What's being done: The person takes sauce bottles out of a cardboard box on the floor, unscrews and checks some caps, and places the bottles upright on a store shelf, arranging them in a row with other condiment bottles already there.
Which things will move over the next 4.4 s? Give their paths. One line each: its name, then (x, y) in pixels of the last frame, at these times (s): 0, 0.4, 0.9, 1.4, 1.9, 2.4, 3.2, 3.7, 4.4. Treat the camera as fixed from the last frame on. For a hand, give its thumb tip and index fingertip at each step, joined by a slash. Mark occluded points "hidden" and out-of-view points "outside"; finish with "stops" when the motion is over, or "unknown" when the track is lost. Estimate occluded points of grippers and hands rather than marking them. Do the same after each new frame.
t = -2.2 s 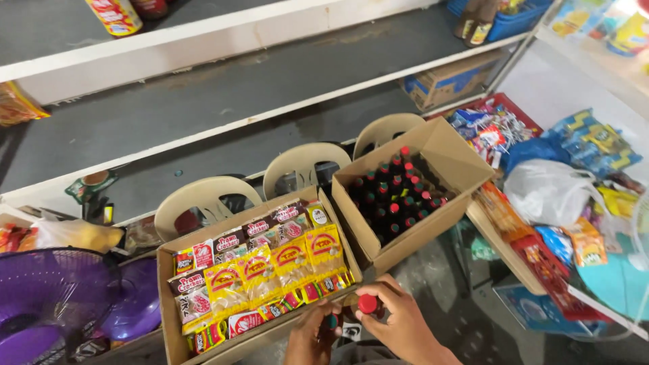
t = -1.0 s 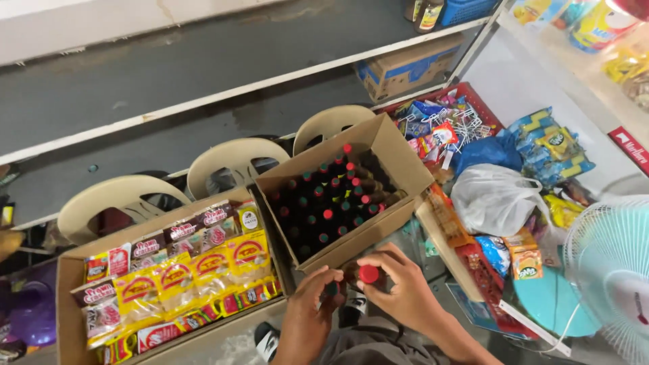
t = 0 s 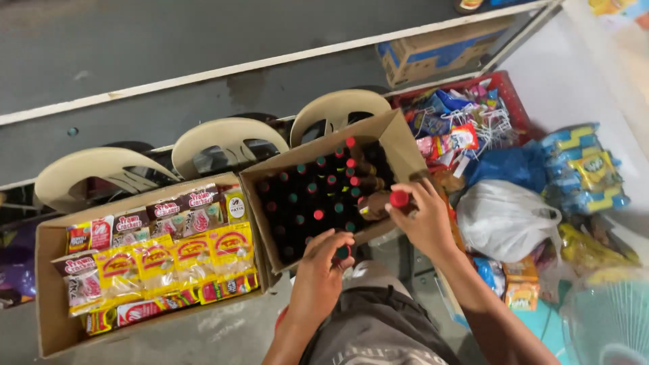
red-capped brown sauce bottle: (381, 204) (378, 154) (369, 151) (364, 151) (373, 151) stops
green-capped dark sauce bottle: (341, 252) (358, 220) (363, 212) (367, 207) (378, 184) (386, 166) stops
left hand: (345, 265)/(349, 243) (371, 227)/(366, 210) (377, 216)/(370, 203) (382, 209)/(375, 197) (387, 181)/(375, 173) (390, 162)/(379, 157) (385, 165)/(373, 160) (387, 180)/(375, 172) (349, 234)/(341, 222)
right hand: (390, 211)/(397, 192) (383, 151)/(383, 137) (370, 149)/(369, 137) (371, 146)/(367, 137) (395, 195)/(391, 181) (386, 188)/(387, 170) (380, 182)/(382, 165) (385, 191)/(386, 184) (357, 226)/(354, 212)

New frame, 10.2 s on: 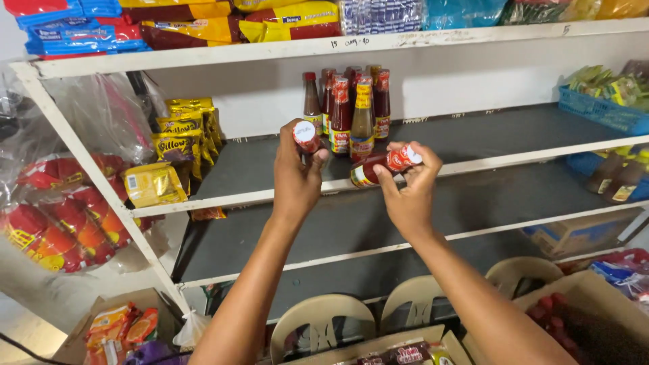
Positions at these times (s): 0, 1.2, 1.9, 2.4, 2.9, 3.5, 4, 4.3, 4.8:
white-capped red ketchup bottle: (381, 166) outside outside outside outside (613, 341) (575, 340) (570, 349) (583, 344)
white-capped red ketchup bottle: (307, 142) outside outside outside outside outside (589, 352) (589, 346) (597, 344)
left hand: (328, 152)/(305, 127) outside outside outside outside (627, 352)/(621, 330) (623, 337)/(612, 319) (623, 331)/(610, 313) (628, 330)/(612, 318)
right hand: (378, 171)/(412, 147) outside outside outside outside (629, 339)/(615, 313) (586, 344)/(568, 329) (579, 352)/(559, 338) (595, 347)/(575, 336)

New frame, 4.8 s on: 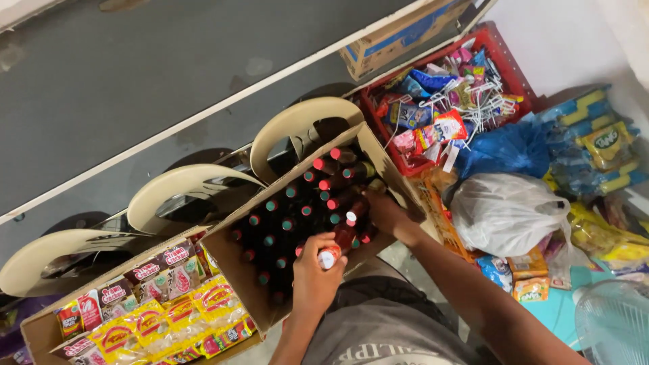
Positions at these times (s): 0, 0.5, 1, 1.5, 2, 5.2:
white-capped red ketchup bottle: (337, 245) (369, 216) (385, 205) (386, 211) (384, 215) hidden
left hand: (344, 258)/(332, 245) (375, 221)/(360, 215) (378, 215)/(368, 213) (378, 225)/(366, 207) (376, 229)/(365, 214) unknown
right hand: (368, 212)/(359, 197) (396, 226)/(388, 211) (395, 231)/(389, 220) (392, 232)/(385, 222) (388, 236)/(380, 225) unknown

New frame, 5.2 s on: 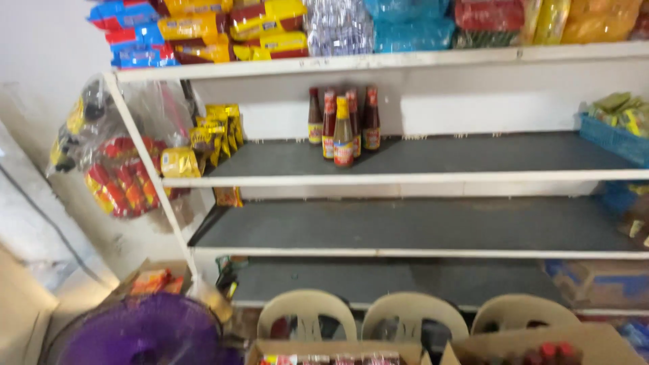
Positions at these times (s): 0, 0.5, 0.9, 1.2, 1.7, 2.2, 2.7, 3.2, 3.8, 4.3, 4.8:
yellow-necked Mang Tomas sauce bottle: (344, 135) (344, 135) (344, 135) (344, 135) (347, 112) (346, 113) (344, 119) (359, 197) outside outside outside
white-capped red ketchup bottle: (330, 132) (330, 132) (330, 132) (330, 132) (334, 114) (330, 106) (326, 120) (338, 197) outside outside outside

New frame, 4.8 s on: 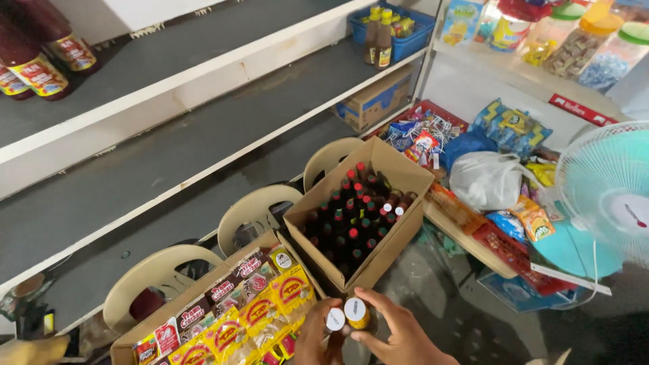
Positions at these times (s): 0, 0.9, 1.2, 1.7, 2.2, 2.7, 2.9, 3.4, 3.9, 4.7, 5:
yellow-necked Mang Tomas sauce bottle: (358, 315) (369, 250) (385, 198) (387, 192) (385, 194) (389, 185) stops
white-capped red ketchup bottle: (335, 322) (351, 250) (373, 208) (383, 177) (383, 169) (384, 163) (388, 168) (402, 189) (401, 188) (402, 181) (402, 182)
left hand: (344, 324)/(336, 301) (358, 270)/(352, 247) (378, 230)/(369, 211) (388, 203)/(378, 187) (389, 196)/(381, 179) (389, 190)/(382, 180) (385, 189)/(376, 186) (390, 212)/(383, 215) (390, 214)/(384, 218) (382, 215)/(369, 219) (370, 229)/(357, 227)
right hand: (357, 331)/(358, 288) (370, 264)/(364, 236) (390, 207)/(374, 190) (387, 198)/(374, 194) (383, 203)/(370, 200) (392, 197)/(383, 183) (403, 194)/(394, 178) (407, 202)/(397, 186) (401, 207)/(395, 190) (405, 203)/(396, 187) (383, 220)/(378, 201)

